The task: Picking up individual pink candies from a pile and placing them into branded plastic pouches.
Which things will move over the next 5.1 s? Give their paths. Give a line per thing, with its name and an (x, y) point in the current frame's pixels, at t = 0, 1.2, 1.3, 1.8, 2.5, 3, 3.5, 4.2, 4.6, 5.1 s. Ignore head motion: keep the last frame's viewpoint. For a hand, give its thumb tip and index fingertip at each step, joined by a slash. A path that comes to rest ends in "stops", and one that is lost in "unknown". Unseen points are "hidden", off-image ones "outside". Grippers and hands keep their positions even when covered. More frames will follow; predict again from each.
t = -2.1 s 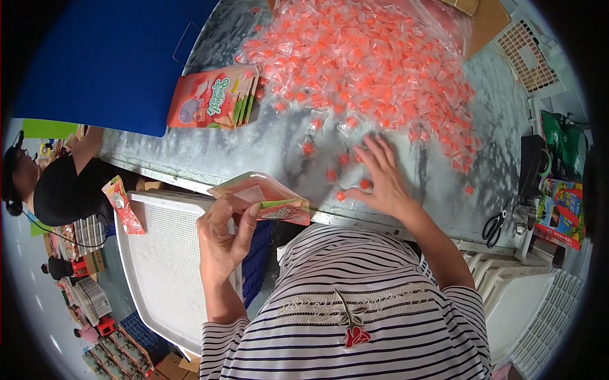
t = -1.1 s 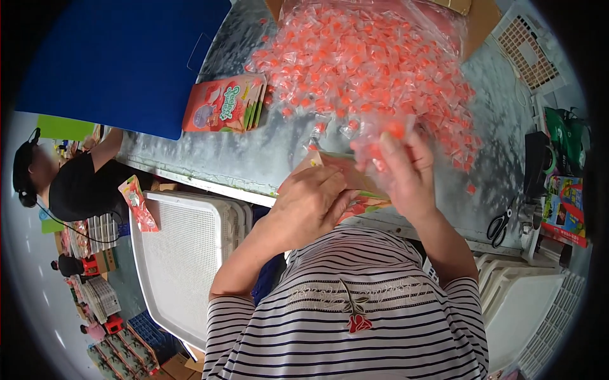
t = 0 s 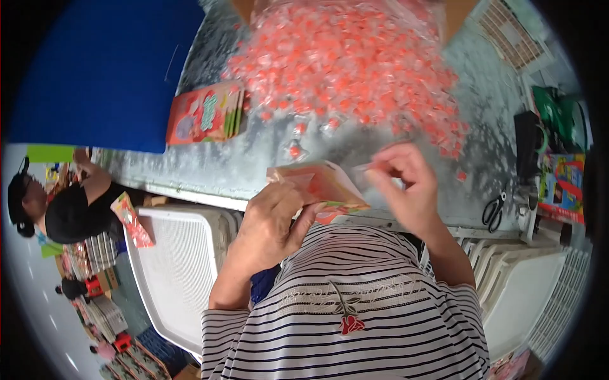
pink branded candy pouch: (319, 191) (300, 186) (298, 187) (290, 187) (292, 186) (296, 187) (325, 190) (302, 177) (324, 181) (336, 194)
handful of wrapped pink candies: hidden (387, 175) (384, 176) (388, 179) (380, 177) (364, 177) (397, 157) (326, 156) (350, 171) (351, 179)
left hand: (314, 210)/(311, 200) (283, 193)/(274, 196) (282, 192)/(273, 195) (270, 190)/(260, 196) (275, 190)/(265, 195) (287, 196)/(278, 197) (320, 205)/(317, 195) (334, 207)/(340, 195) (335, 204)/(331, 197) (341, 217)/(335, 213)
right hand: (371, 174)/(378, 163) (395, 177)/(406, 151) (392, 181)/(400, 155) (436, 174)/(434, 159) (379, 196)/(397, 162) (353, 189)/(356, 168) (377, 159)/(375, 151) (307, 159)/(325, 133) (343, 141)/(340, 138) (366, 179)/(355, 157)

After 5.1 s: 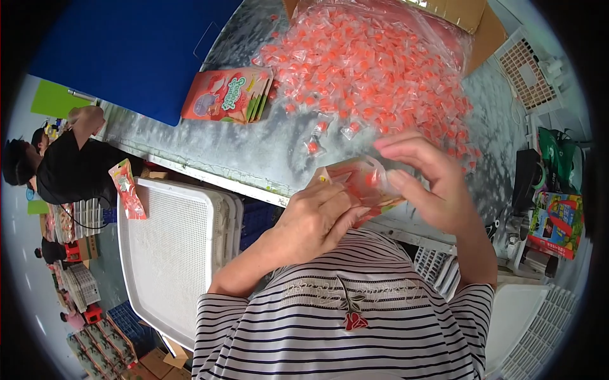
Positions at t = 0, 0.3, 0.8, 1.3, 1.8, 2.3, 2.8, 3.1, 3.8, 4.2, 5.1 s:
pink branded candy pouch: (356, 190) (357, 188) (359, 200) (372, 218) (355, 193) (356, 197) (354, 202) (350, 196) (221, 179) (129, 221) (134, 184)
left hand: (357, 213)/(352, 208) (367, 225)/(365, 215) (357, 204)/(368, 183) (371, 212)/(382, 205) (337, 177)/(349, 184) (326, 170)/(332, 171) (342, 186)/(346, 181) (341, 181)/(346, 178) (286, 192)/(215, 174) (177, 204)/(126, 222) (162, 176)/(135, 195)
right hand: (390, 179)/(384, 157) (376, 218)/(372, 208) (387, 222)/(386, 218) (378, 237)/(387, 228) (384, 174)/(400, 154) (389, 177)/(383, 170) (374, 188)/(370, 181) (373, 181)/(369, 176) (261, 167)/(254, 153) (156, 199)/(152, 195) (238, 195)/(227, 183)

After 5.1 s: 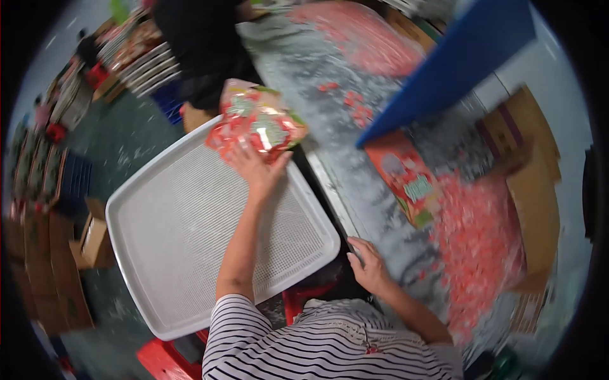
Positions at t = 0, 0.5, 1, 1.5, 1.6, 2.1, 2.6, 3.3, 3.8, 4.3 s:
pink branded candy pouch: (404, 176) (404, 176) (396, 165) (417, 253) (417, 262) (431, 299) (455, 329) (409, 304) (409, 327) (407, 330)
left hand: (287, 155)/(243, 136) (394, 210)/(397, 181) (399, 198)/(402, 189) (399, 283)/(415, 273) (398, 291)/(414, 280) (420, 307)/(427, 294) (404, 285)/(410, 270) (406, 319)/(434, 309) (414, 315)/(433, 310) (411, 316)/(431, 315)
right hand: (351, 256)/(352, 238) (400, 310)/(401, 304) (403, 316)/(402, 312) (420, 302)/(422, 296) (423, 298)/(424, 293) (436, 322)/(431, 318) (456, 349)/(456, 343) (411, 311)/(409, 307) (426, 314)/(418, 313) (418, 325)/(407, 324)

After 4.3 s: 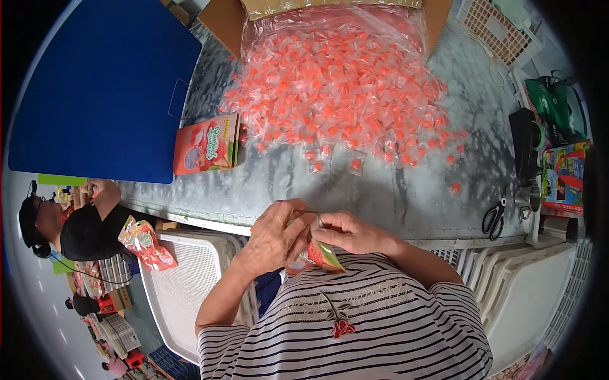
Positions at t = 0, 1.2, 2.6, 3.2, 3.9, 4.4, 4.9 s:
pink branded candy pouch: (310, 249) (290, 226) (298, 226) (293, 227) (294, 225) (297, 224) (309, 216)
handful of wrapped pink candies: hidden hidden (374, 202) (373, 198) (385, 212) (380, 213) (389, 202)
left hand: (300, 233)/(313, 214) (314, 248)/(317, 236) (314, 239)/(309, 236) (309, 238)/(302, 235) (312, 236)/(307, 232) (313, 236)/(308, 232) (323, 225)/(322, 216)
right hand: (315, 234)/(313, 239) (326, 230)/(323, 224) (421, 180)/(426, 164) (362, 219)/(363, 194) (409, 192)/(402, 183) (372, 226)/(374, 192) (382, 201)/(384, 195)

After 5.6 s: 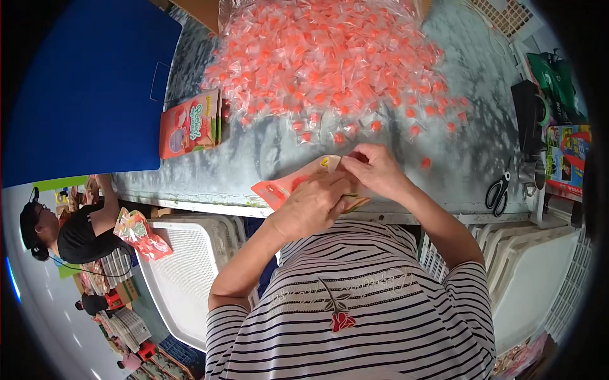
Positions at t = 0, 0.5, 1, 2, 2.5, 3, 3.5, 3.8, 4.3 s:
pink branded candy pouch: (309, 184) (312, 178) (308, 179) (291, 194) (296, 195) (280, 193) stops
handful of wrapped pink candies: hidden hidden hidden hidden hidden (419, 124) (394, 153) (369, 142) (346, 142)
left hand: (343, 202)/(350, 193) (345, 193)/(348, 183) (325, 201)/(325, 188) (316, 224)/(316, 215) (317, 221)/(316, 213) (286, 203)/(281, 199) (289, 200)/(285, 196) stops
right hand: (342, 161)/(348, 162) (353, 172)/(342, 166) (364, 157)/(358, 142) (326, 212)/(316, 197) (335, 220)/(324, 200) (414, 130)/(412, 113) (385, 166)/(395, 137) (358, 155)/(362, 126) (332, 167)/(328, 139)

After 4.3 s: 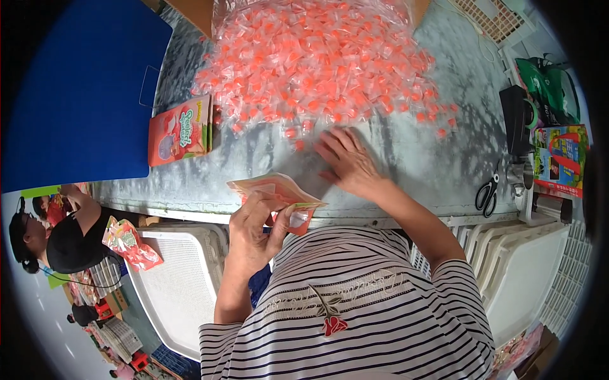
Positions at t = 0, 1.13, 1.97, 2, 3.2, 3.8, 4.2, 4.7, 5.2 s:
pink branded candy pouch: (280, 200) (288, 197) (276, 191) (276, 191) (255, 203) (257, 205) (257, 202) (274, 197) (277, 195)
handful of wrapped pink candies: (338, 148) (368, 166) (304, 176) (304, 177) hidden hidden hidden hidden hidden
handful of wrapped pink candies: hidden hidden hidden hidden (343, 149) (348, 154) (351, 160) (372, 156) (307, 154)
left hand: (289, 211)/(285, 205) (295, 205)/(294, 199) (319, 212)/(317, 205) (318, 213)/(316, 205) (254, 206)/(246, 207) (258, 208)/(250, 208) (259, 205)/(253, 203) (283, 206)/(278, 200) (305, 214)/(299, 209)
right hand: (324, 173)/(319, 146) (360, 171)/(356, 162) (306, 171)/(298, 155) (308, 175)/(300, 158) (376, 143)/(369, 134) (334, 173)/(337, 146) (348, 178)/(351, 142) (360, 163)/(361, 156) (291, 166)/(287, 145)

